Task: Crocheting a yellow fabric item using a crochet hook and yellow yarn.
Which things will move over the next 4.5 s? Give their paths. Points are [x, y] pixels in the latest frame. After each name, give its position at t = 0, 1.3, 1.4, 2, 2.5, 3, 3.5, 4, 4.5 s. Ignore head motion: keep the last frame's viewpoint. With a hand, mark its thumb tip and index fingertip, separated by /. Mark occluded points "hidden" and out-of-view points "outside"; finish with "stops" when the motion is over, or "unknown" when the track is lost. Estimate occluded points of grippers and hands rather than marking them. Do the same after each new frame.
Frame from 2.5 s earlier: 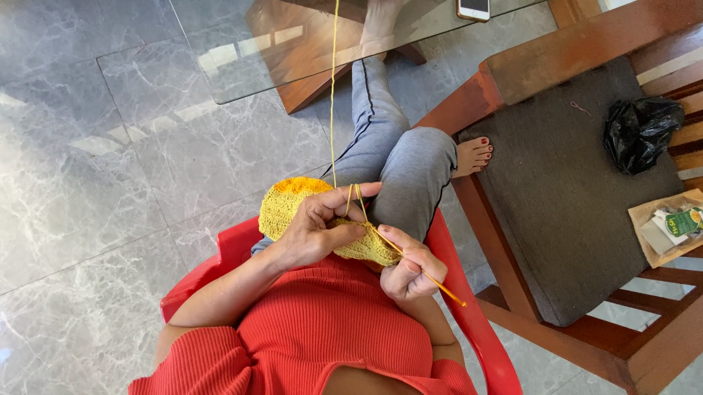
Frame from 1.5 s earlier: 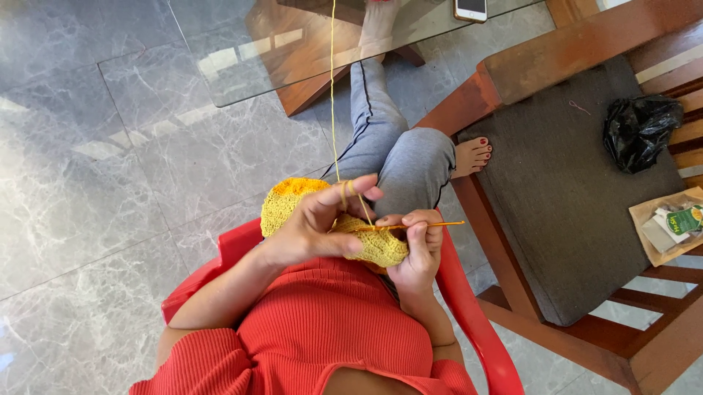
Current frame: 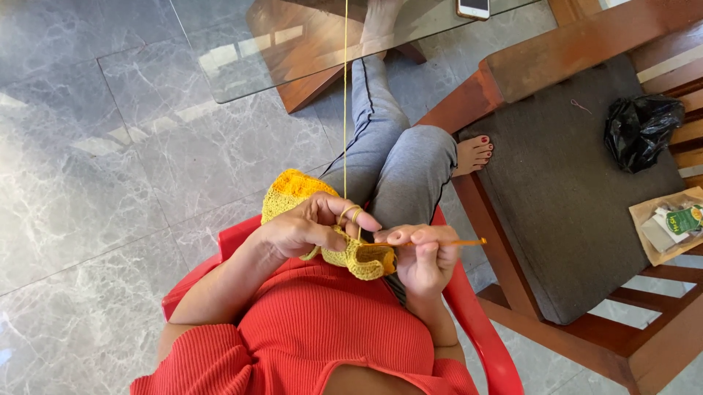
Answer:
yellow crochet piece with its working yarn: [313, 214] [346, 224] [350, 223] [313, 209] [303, 208] [302, 208] [297, 208] [297, 205] [291, 205]
orange crochet hook: [426, 244] [441, 228] [437, 229] [423, 233] [400, 252] [427, 224] [424, 240] [408, 250] [381, 248]
left hand: [347, 252]/[377, 225] [347, 194]/[337, 200] [350, 208]/[335, 224] [356, 227]/[337, 245] [370, 228]/[380, 183] [363, 242]/[380, 204] [359, 244]/[379, 214] [356, 237]/[367, 225] [368, 220]/[373, 193]
right hand: [436, 243]/[419, 241] [434, 222]/[423, 221] [435, 225]/[423, 223] [423, 229]/[409, 229] [393, 241]/[392, 233] [434, 224]/[417, 223] [415, 239]/[401, 235] [386, 241]/[381, 236] [365, 228]/[366, 218]

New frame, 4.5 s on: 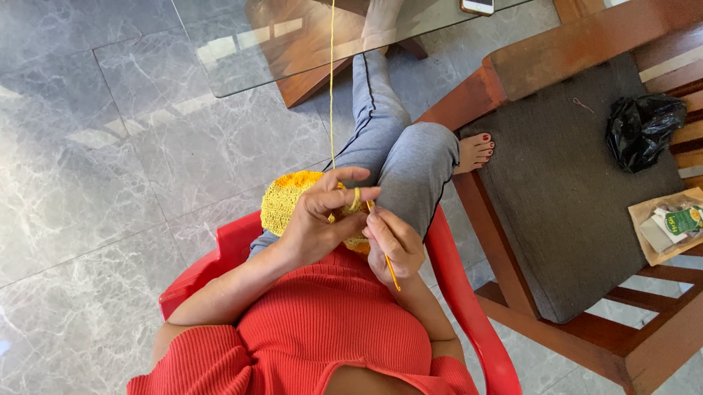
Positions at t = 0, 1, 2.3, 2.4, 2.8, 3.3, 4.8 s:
yellow crochet piece with its working yarn: [292, 202] [314, 206] [307, 202] stops
orange crochet hook: [383, 247] [425, 253] [411, 236] [404, 236] [397, 226] [403, 230] [418, 231]
left hand: [370, 218]/[376, 191] [368, 231]/[346, 211] [380, 236]/[368, 161] [384, 237]/[371, 161] [377, 225]/[364, 162] [378, 236]/[367, 161] [380, 233]/[370, 162]
right hand: [367, 227]/[368, 217] [416, 254]/[405, 238] [405, 230]/[397, 224] [395, 232]/[392, 223] [383, 222]/[384, 213] [395, 230]/[389, 219] [412, 227]/[404, 223]

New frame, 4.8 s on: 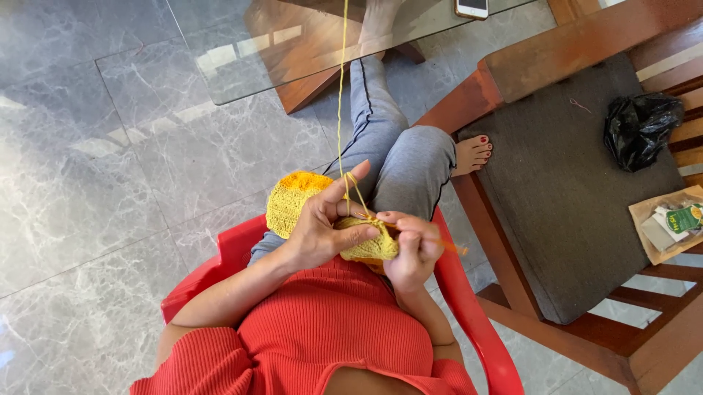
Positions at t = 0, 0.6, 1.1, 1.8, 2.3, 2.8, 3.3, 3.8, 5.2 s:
orange crochet hook: [415, 234] [403, 241] [416, 256] [423, 232] [419, 239] [419, 243] [407, 240] [411, 237] [425, 225]
left hand: [378, 236]/[367, 166] [376, 233]/[370, 171] [367, 227]/[372, 179] [364, 247]/[378, 198] [346, 238]/[372, 208] [343, 235]/[369, 207] [368, 224]/[365, 179] [365, 211]/[373, 180] [364, 234]/[380, 199]
right hand: [409, 230]/[402, 226] [395, 236]/[392, 226] [413, 254]/[407, 242] [430, 231]/[417, 225] [424, 242]/[410, 235] [424, 244]/[409, 238] [395, 237]/[388, 228] [404, 230]/[400, 220] [430, 222]/[412, 221]

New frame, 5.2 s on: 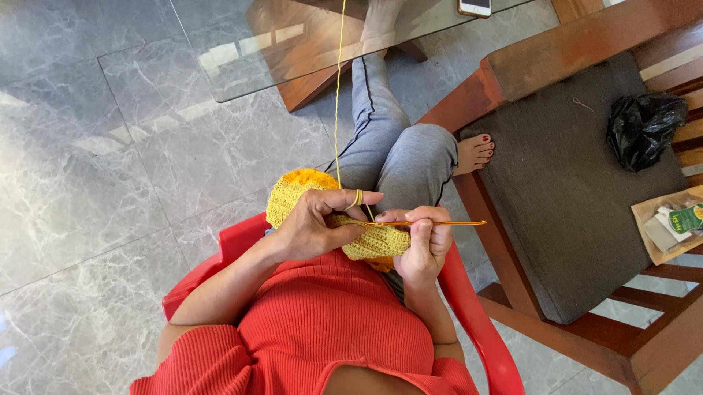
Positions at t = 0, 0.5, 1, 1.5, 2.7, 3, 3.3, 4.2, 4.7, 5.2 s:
orange crochet hook: [426, 223] [412, 243] [392, 243] [427, 233] [422, 231] [413, 255] [391, 257] [434, 247] [431, 246] [416, 247]
left hand: [365, 231]/[382, 196] [362, 222]/[375, 197] [370, 227]/[373, 181] [365, 226]/[367, 202] [379, 256]/[353, 149] [385, 244]/[346, 147] [381, 237]/[344, 147] [372, 247]/[370, 165] [365, 240]/[382, 189] [377, 240]/[363, 156]
right hand: [431, 220]/[413, 219] [395, 230]/[388, 222] [380, 243]/[381, 231] [431, 232]/[414, 232] [428, 230]/[414, 229] [404, 251]/[399, 241] [379, 243]/[379, 240] [435, 248]/[426, 244] [427, 238]/[419, 242] [409, 240]/[400, 238]

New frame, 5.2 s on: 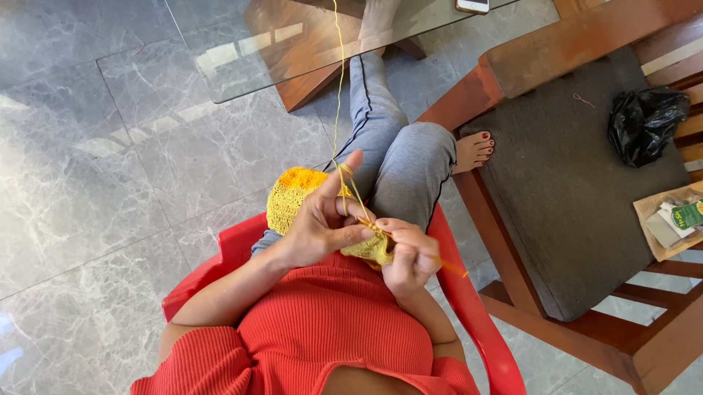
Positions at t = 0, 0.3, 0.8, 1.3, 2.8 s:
orange crochet hook: [415, 247] [393, 239] [403, 238] [422, 246] [397, 233]
left hand: [375, 240]/[360, 155] [377, 230]/[343, 150] [377, 239]/[352, 150] [365, 235]/[360, 156] [378, 237]/[369, 167]
right hand: [407, 240]/[398, 237] [384, 239]/[384, 231] [394, 236]/[385, 224] [421, 248]/[407, 237] [390, 229]/[388, 218]

